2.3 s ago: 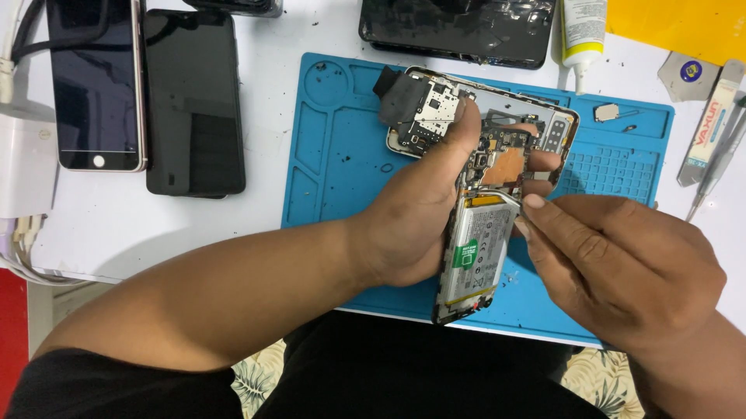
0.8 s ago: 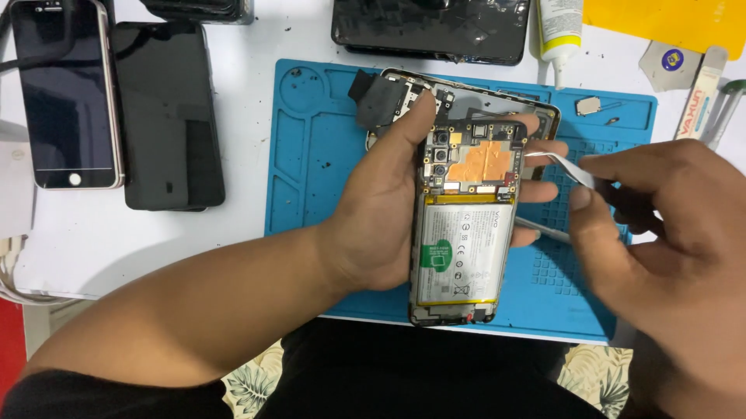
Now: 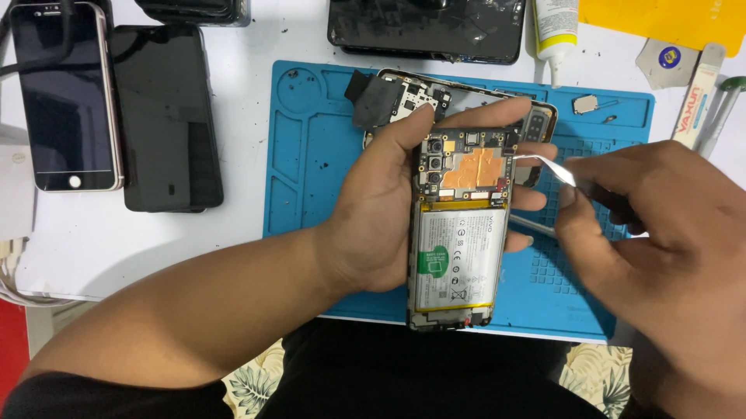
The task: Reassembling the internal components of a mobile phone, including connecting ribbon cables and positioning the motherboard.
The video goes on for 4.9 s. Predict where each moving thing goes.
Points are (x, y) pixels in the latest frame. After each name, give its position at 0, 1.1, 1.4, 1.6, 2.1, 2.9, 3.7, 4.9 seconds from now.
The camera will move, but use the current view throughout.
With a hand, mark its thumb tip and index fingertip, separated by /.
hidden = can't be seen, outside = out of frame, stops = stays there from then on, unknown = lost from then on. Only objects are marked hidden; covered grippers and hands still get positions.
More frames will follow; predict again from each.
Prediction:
phone chassis with battery: (459, 233) (456, 238) (456, 238) (456, 238) (453, 246) stops
curved metal tweezers: (571, 180) (568, 187) (568, 187) (562, 186) (561, 190) (554, 190) (559, 188) (559, 194)
motherboard with copper foil: (470, 168) (468, 175) (468, 175) (469, 176) (468, 184) (468, 187) (463, 179) (463, 186)
large square camera module: (434, 163) (434, 171) (434, 172) (436, 173) (432, 180) (431, 179) stops
small camera module with flex connector: (434, 178) (433, 186) (433, 186) (435, 188) (431, 195) (430, 193) (427, 187) (424, 193)
left hand: (428, 106)/(527, 107) (432, 112)/(517, 133) (434, 115)/(516, 132) (453, 126)/(516, 135) (442, 123)/(522, 153) (441, 123)/(525, 155) (439, 118)/(517, 146) (443, 125)/(518, 158)
right hand: (569, 195)/(569, 167) (562, 196)/(574, 180) (563, 192)/(584, 195) (557, 189)/(569, 177) (558, 206)/(562, 178) (559, 197)/(544, 179) (552, 203)/(561, 176) (557, 198)/(543, 177)

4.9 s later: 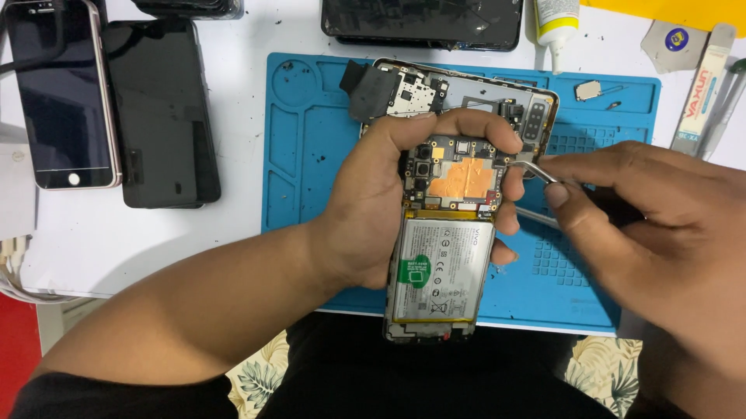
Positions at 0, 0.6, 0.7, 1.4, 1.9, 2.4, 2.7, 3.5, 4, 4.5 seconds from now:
phone chassis with battery: (444, 240) (443, 238) (445, 238) (445, 237) (445, 240) (444, 239) (438, 236) (447, 242) (445, 251) (439, 277)
curved metal tweezers: (559, 184) (556, 182) (555, 182) (535, 166) (560, 187) (562, 181) (559, 170) (539, 182) (519, 189) (517, 205)
motherboard with copper foil: (459, 176) (459, 174) (460, 175) (460, 174) (459, 178) (457, 175) (451, 169) (467, 183) (473, 197) (481, 225)
large square camera module: (421, 169) (424, 167) (426, 170) (429, 172) (423, 173) (424, 167) (422, 161) (436, 173) (447, 184) (459, 203)
small camera module with flex connector: (420, 184) (422, 182) (423, 184) (427, 186) (422, 188) (423, 182) (421, 174) (433, 186) (442, 197) (450, 215)
left hand: (438, 114)/(514, 146) (436, 111)/(512, 144) (438, 114)/(512, 144) (438, 112)/(515, 140) (438, 117)/(514, 150) (435, 114)/(511, 144) (424, 109)/(506, 120) (445, 114)/(535, 137) (462, 131)/(539, 158) (485, 153)/(540, 198)
right hand: (558, 187)/(544, 167) (548, 206)/(550, 163) (549, 205)/(551, 165) (542, 200)/(546, 167) (552, 199)/(545, 164) (551, 192)/(547, 156) (549, 172)/(544, 145) (532, 211)/(545, 170) (528, 220)/(536, 182) (528, 237)/(529, 208)

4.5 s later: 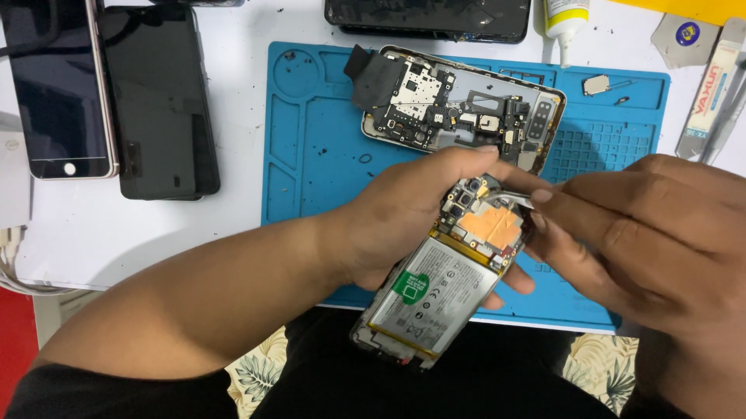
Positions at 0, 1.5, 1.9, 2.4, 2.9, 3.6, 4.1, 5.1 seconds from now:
phone chassis with battery: (443, 274) (440, 279) (442, 268) (441, 268) (438, 279) (440, 291) (440, 286) (439, 280)
curved metal tweezers: (525, 201) (508, 211) (559, 157) (565, 134) (520, 186) (518, 195) (527, 187) (519, 207)
motherboard with copper foil: (487, 221) (487, 230) (482, 215) (481, 215) (486, 233) (491, 248) (490, 242) (486, 233)
large square camera module: (465, 199) (466, 206) (488, 166) (514, 120) stops
small camera module with flex connector: (456, 211) (457, 217) (450, 204) (450, 205) (457, 221) (457, 232) hidden hidden
left hand: (493, 147)/(548, 195) (507, 152)/(534, 218) (479, 122)/(539, 200) (474, 115)/(538, 202) (488, 122)/(537, 235) (506, 156)/(544, 247) (495, 145)/(542, 232) (489, 131)/(531, 209)
right hand: (535, 234)/(537, 204) (535, 247)/(521, 210) (587, 197)/(574, 169) (569, 160)/(578, 132) (531, 230)/(529, 187) (560, 242)/(532, 202) (554, 222)/(539, 195) (546, 248)/(530, 221)

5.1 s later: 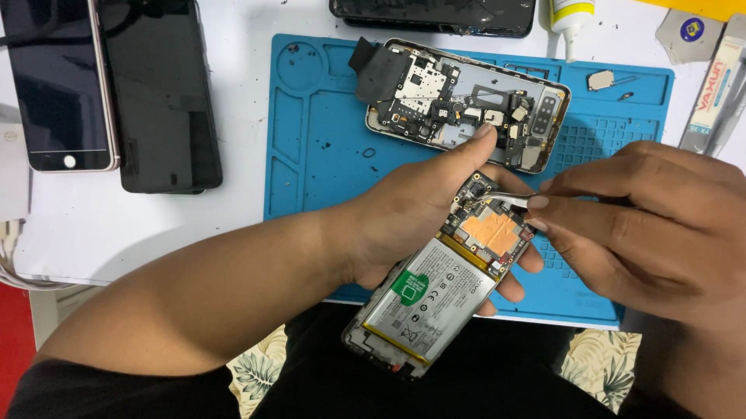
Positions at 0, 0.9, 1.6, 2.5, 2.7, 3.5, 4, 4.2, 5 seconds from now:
phone chassis with battery: (443, 275) (442, 268) (459, 240) (452, 267) (453, 280) (451, 286) stops
curved metal tweezers: (525, 201) (593, 141) (514, 193) (512, 197) (513, 200) (507, 206) (504, 205) (503, 205) (510, 211)
motherboard with copper foil: (491, 228) (487, 219) (479, 172) (488, 217) (496, 229) (497, 237) stops
small camera module with flex connector: hidden (458, 209) (444, 175) (460, 205) hidden hidden hidden hidden (463, 224)
left hand: (495, 125)/(536, 204) (486, 116)/(541, 210) (450, 91)/(530, 142) (490, 123)/(533, 180) (501, 130)/(548, 224) (507, 149)/(538, 216) (508, 151)/(546, 228) (509, 154)/(535, 218) (506, 153)/(539, 215)
right hand: (550, 243)/(535, 216) (577, 155)/(588, 124) (530, 241)/(530, 199) (534, 244)/(528, 203) (539, 228)/(525, 199) (552, 234)/(528, 209) (552, 228)/(522, 208) (551, 231)/(525, 209) (549, 233)/(526, 215)

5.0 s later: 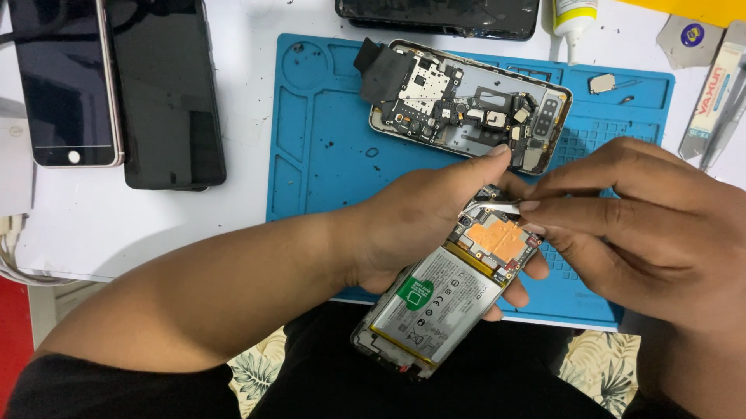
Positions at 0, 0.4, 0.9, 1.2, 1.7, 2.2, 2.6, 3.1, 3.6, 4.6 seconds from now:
phone chassis with battery: (449, 283) (449, 280) (451, 267) (450, 267) (449, 272) (447, 277) (448, 268) (454, 244) (456, 227) (456, 223)
curved metal tweezers: (512, 208) (512, 213) (547, 194) (518, 199) (514, 202) (513, 211) (536, 199) (569, 141) (566, 147) (533, 177)
motherboard with copper foil: (497, 235) (495, 233) (491, 218) (490, 217) (492, 224) (492, 232) (490, 220) (481, 186) (472, 162) (469, 157)
small camera module with flex connector: (465, 221) (463, 216) (460, 209) hidden hidden hidden (480, 205) (516, 122) hidden hidden
left hand: (508, 150)/(540, 213) (510, 146)/(538, 217) (496, 129)/(543, 203) (495, 127)/(532, 194) (498, 134)/(532, 199) (503, 138)/(534, 213) (490, 122)/(536, 199) (458, 93)/(538, 156) (435, 77)/(526, 115) (435, 72)/(514, 111)
right hand: (550, 231)/(527, 213) (538, 226)/(523, 216) (558, 211)/(562, 187) (534, 219)/(528, 196) (527, 223)/(526, 202) (528, 226)/(522, 204) (542, 215)/(551, 189) (565, 155)/(573, 131) (574, 171)/(581, 138) (567, 192)/(550, 181)

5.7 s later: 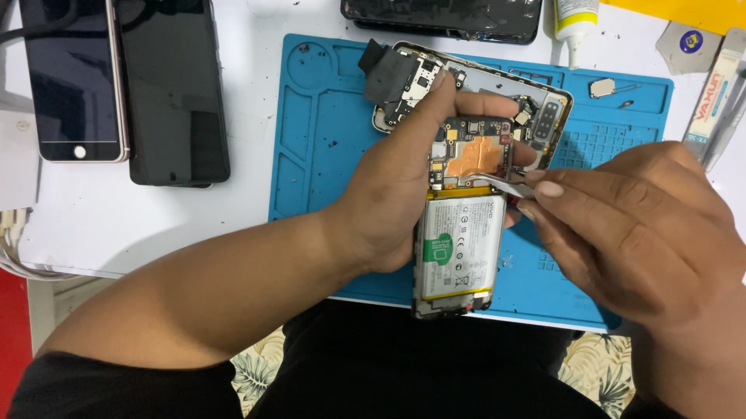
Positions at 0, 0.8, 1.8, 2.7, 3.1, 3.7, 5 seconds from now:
phone chassis with battery: (463, 219) (477, 216) (476, 231) (474, 241) (475, 246) (465, 219) (459, 217)
curved metal tweezers: (520, 191) (544, 197) (588, 164) (621, 140) (603, 163) (733, 82) (643, 104)
motherboard with copper foil: (474, 155) (484, 153) (489, 170) (500, 178) (503, 179) (587, 98) hidden
left hand: (445, 84)/(515, 110) (440, 82)/(522, 101) (455, 84)/(547, 114) (488, 100)/(552, 133) (499, 100)/(557, 145) (444, 61)/(520, 90) (404, 42)/(519, 82)
right hand: (530, 205)/(544, 187) (533, 204)/(564, 164) (595, 182)/(644, 127) (675, 137)/(637, 104) (525, 185)/(541, 146) (649, 104)/(656, 103) (609, 127)/(586, 102)

